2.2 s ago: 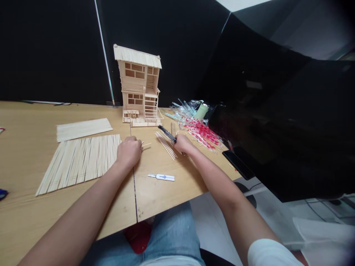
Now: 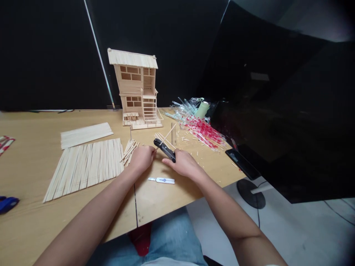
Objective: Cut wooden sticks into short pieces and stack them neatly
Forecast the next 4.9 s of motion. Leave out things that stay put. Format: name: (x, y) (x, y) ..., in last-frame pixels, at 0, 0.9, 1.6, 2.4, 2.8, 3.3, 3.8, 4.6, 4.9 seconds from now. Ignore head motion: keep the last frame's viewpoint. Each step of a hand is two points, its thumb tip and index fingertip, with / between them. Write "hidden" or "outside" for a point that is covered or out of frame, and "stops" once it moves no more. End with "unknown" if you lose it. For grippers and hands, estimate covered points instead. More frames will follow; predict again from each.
black cutting pliers: (166, 151) (183, 154) (165, 124) (165, 117) (168, 118) (173, 107) (154, 128) (154, 130) (153, 132)
thin wooden stick: (166, 137) (180, 141) (171, 138) (162, 133) (162, 126) (164, 116) (152, 138) stops
left hand: (155, 154)/(154, 157) (171, 154)/(170, 159) (137, 149)/(134, 152) (144, 148)/(143, 151) (145, 151)/(143, 154) (140, 147)/(140, 151) (150, 148)/(152, 148) (149, 150)/(151, 152) (149, 150)/(151, 151)
right hand: (163, 160)/(173, 158) (185, 159)/(188, 161) (167, 133)/(170, 131) (164, 126)/(167, 126) (168, 128)/(171, 126) (169, 121)/(171, 119) (151, 140)/(151, 136) (150, 141)/(151, 137) (148, 143)/(150, 141)

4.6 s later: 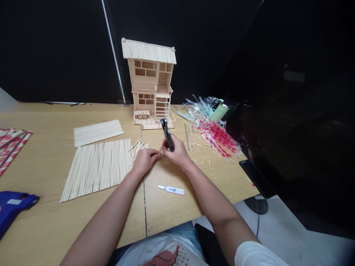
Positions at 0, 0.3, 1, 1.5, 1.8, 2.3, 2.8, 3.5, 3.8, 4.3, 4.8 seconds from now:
black cutting pliers: (168, 136) (166, 138) (166, 139) (175, 150) (175, 153) (190, 152) (202, 153) (183, 151) (187, 138) (178, 140) (179, 142)
thin wooden stick: (163, 145) (163, 145) (162, 145) (162, 145) (167, 147) (185, 146) hidden hidden hidden hidden hidden
thin wooden stick: hidden hidden hidden hidden hidden hidden (188, 159) (184, 143) (182, 136) (171, 140) (173, 141)
left hand: (160, 155)/(162, 157) (160, 155)/(162, 155) (159, 154)/(161, 154) (158, 152)/(157, 156) (162, 154)/(161, 157) (176, 155)/(176, 156) (173, 155)/(172, 156) (162, 155)/(159, 157) (165, 157)/(165, 158) stops
right hand: (163, 148)/(164, 144) (160, 149)/(163, 147) (159, 149)/(162, 147) (171, 159)/(177, 160) (172, 161)/(179, 160) (191, 160)/(194, 162) (201, 162)/(203, 165) (190, 160)/(191, 158) (184, 152)/(185, 149) (168, 151)/(170, 147) (168, 152)/(170, 149)

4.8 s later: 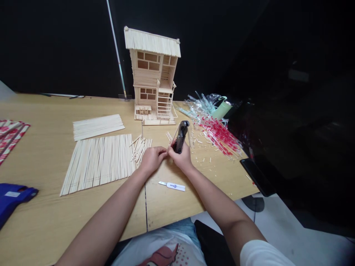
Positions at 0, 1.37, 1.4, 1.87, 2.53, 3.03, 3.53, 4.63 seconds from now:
black cutting pliers: (181, 138) (175, 148) (175, 148) (175, 150) (188, 158) (195, 139) (205, 141) (197, 129)
thin wooden stick: (174, 137) (175, 133) (176, 134) (179, 134) (192, 143) (189, 151) (201, 162) (189, 140)
left hand: (168, 154)/(169, 154) (162, 151)/(161, 155) (162, 151)/(161, 155) (162, 152)/(161, 154) (173, 158)/(172, 161) (152, 147)/(151, 151) (167, 153)/(168, 156) (166, 152)/(167, 153)
right hand: (170, 148)/(172, 145) (172, 158)/(180, 157) (172, 158)/(180, 157) (175, 160)/(182, 159) (189, 165)/(192, 169) (194, 147)/(199, 148) (208, 154)/(208, 150) (189, 143)/(190, 140)

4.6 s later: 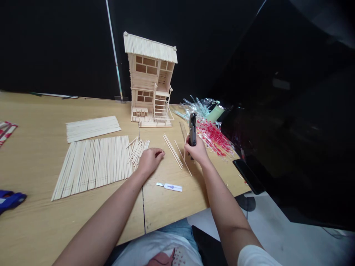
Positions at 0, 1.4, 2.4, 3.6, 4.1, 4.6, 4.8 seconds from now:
black cutting pliers: (193, 131) (177, 139) (180, 153) (196, 154) (184, 150) (182, 145) (184, 133)
short wooden stick: hidden (160, 148) hidden hidden hidden hidden (167, 153)
thin wooden stick: (186, 142) (163, 144) (176, 146) hidden hidden hidden hidden
left hand: (164, 153)/(164, 155) (161, 152)/(162, 155) (165, 154)/(166, 156) (183, 154)/(183, 154) (151, 150)/(151, 151) (167, 155)/(167, 157) (168, 156)/(169, 158)
right hand: (186, 144)/(186, 141) (171, 148)/(177, 146) (180, 161)/(185, 163) (194, 160)/(199, 165) (186, 158)/(188, 159) (187, 155)/(188, 154) (180, 148)/(180, 147)

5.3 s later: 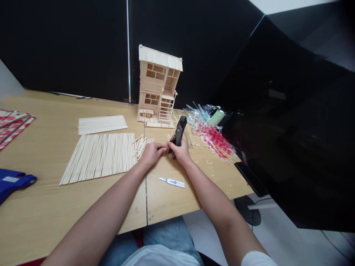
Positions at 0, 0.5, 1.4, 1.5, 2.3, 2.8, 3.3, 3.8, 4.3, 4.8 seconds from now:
black cutting pliers: (179, 133) (177, 135) (181, 149) (182, 149) (182, 150) (182, 151) (186, 155) (187, 135) (173, 134) (175, 132)
thin wooden stick: (174, 134) (171, 132) (173, 133) (176, 132) (180, 135) (183, 138) (179, 140) (174, 142) (173, 141) (171, 140)
left hand: (166, 149)/(167, 152) (166, 150)/(165, 154) (165, 148)/(165, 152) (166, 149)/(165, 152) (166, 150)/(164, 155) (164, 154)/(165, 156) (169, 158)/(170, 160) (157, 151)/(155, 152) (155, 147)/(152, 148) (169, 150)/(169, 153)
right hand: (169, 143)/(170, 141) (167, 144)/(170, 142) (178, 158)/(183, 158) (179, 158)/(184, 158) (179, 159)/(186, 159) (182, 161)/(188, 161) (187, 163)/(191, 165) (188, 146)/(188, 144) (179, 141)/(177, 138) (171, 146)/(171, 143)

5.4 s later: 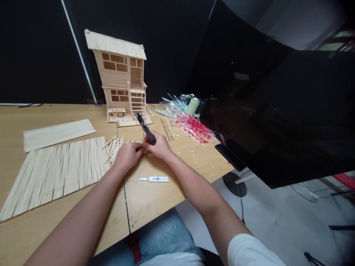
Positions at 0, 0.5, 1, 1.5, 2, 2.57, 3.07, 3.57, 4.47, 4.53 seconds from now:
black cutting pliers: (147, 130) (148, 130) (148, 130) (150, 131) (152, 142) (154, 144) (179, 146) (181, 142) (147, 131) (151, 126)
thin wooden stick: (157, 146) (157, 146) (157, 146) (157, 146) (157, 146) (157, 146) (157, 146) (157, 146) (150, 137) (149, 136)
left hand: (144, 149)/(146, 148) (144, 148)/(145, 146) (142, 149)/(145, 150) (143, 149)/(145, 150) (138, 147)/(138, 151) (136, 150)/(139, 152) (165, 151)/(165, 151) unknown
right hand: (143, 145)/(146, 141) (143, 143)/(147, 140) (143, 144)/(146, 142) (141, 144)/(145, 142) (149, 151)/(158, 149) (154, 153)/(161, 151) (177, 153)/(182, 157) (174, 149)/(180, 154) (151, 146)/(152, 142) (149, 143)/(151, 141)

